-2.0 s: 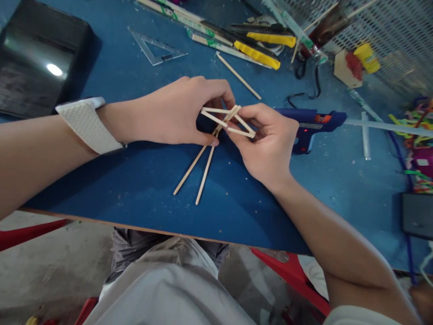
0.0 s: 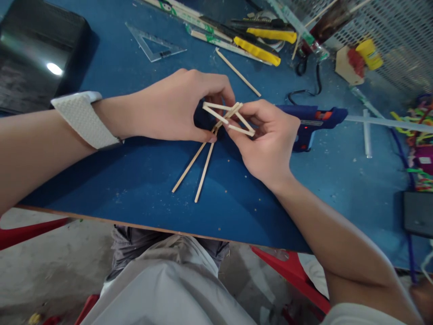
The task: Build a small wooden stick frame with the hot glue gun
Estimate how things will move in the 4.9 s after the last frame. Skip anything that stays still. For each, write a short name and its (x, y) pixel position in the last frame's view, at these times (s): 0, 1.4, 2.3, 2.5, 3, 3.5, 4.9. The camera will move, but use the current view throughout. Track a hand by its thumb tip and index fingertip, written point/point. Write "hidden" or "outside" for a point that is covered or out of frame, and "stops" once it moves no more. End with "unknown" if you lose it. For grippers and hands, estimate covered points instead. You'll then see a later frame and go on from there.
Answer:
left hand: (225, 134)/(229, 111) (238, 112)/(227, 108) (221, 122)/(224, 110) (213, 132)/(225, 112) (214, 132)/(224, 110) (209, 113)/(221, 107) (218, 123)/(215, 115)

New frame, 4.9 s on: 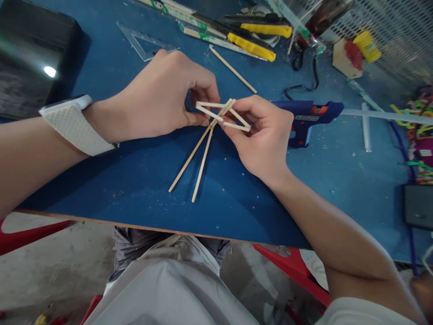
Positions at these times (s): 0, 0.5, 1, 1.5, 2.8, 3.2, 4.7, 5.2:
left hand: (214, 121)/(210, 113) (211, 116)/(203, 117) (203, 109)/(201, 116) (234, 111)/(203, 118) unknown

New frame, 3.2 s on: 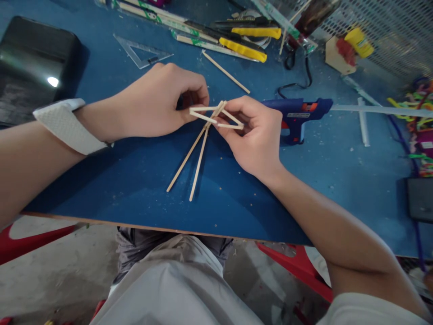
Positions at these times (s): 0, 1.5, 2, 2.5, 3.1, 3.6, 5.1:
left hand: (199, 108)/(201, 114) (131, 269)/(113, 283) (105, 249)/(115, 241) unknown

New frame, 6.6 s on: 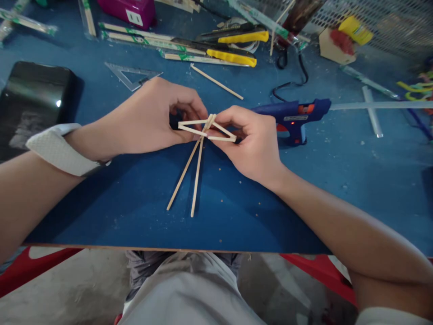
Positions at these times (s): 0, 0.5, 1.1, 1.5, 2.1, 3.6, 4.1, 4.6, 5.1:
wooden stick frame: (202, 137) (202, 140) (208, 126) (213, 125) (213, 122) (211, 125) (210, 125) (212, 126) (210, 134)
left hand: (205, 134)/(206, 125) (216, 139)/(210, 123) (223, 128)/(210, 113) (221, 131)/(212, 113) (223, 134)/(212, 112) (215, 126)/(211, 114) (216, 125)/(212, 114) (220, 131)/(214, 117) (221, 123)/(220, 104)
right hand: (199, 134)/(202, 127) (195, 135)/(203, 128) (199, 138)/(213, 116) (208, 131)/(215, 126) (212, 130)/(213, 125) (210, 133)/(214, 126) (208, 136)/(213, 125) (210, 135)/(214, 129) (209, 143)/(215, 120)

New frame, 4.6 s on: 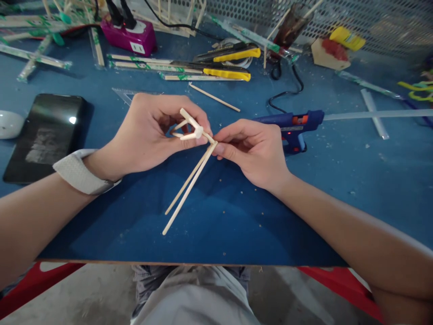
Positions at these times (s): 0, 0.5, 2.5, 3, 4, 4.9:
left hand: (217, 148)/(210, 135) (218, 140)/(216, 124) (163, 180)/(174, 189) (197, 193)/(205, 184) (203, 190)/(202, 185) (200, 189)/(205, 190)

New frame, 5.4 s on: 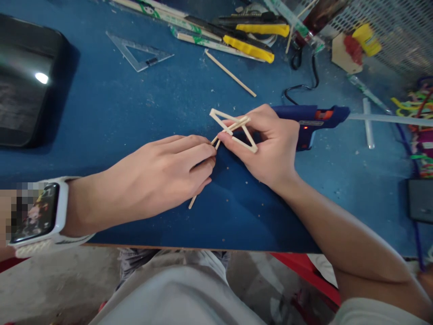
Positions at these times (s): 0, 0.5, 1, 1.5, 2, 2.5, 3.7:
wooden stick frame: (225, 133) (226, 132) (226, 131) (225, 131) (225, 131) (224, 132) (301, 261)
right hand: (219, 134)/(219, 128) (220, 133)/(218, 130) (220, 132)/(217, 130) (218, 134)/(217, 126) (227, 132)/(224, 125) (227, 130)/(221, 130) (290, 217)/(323, 202)

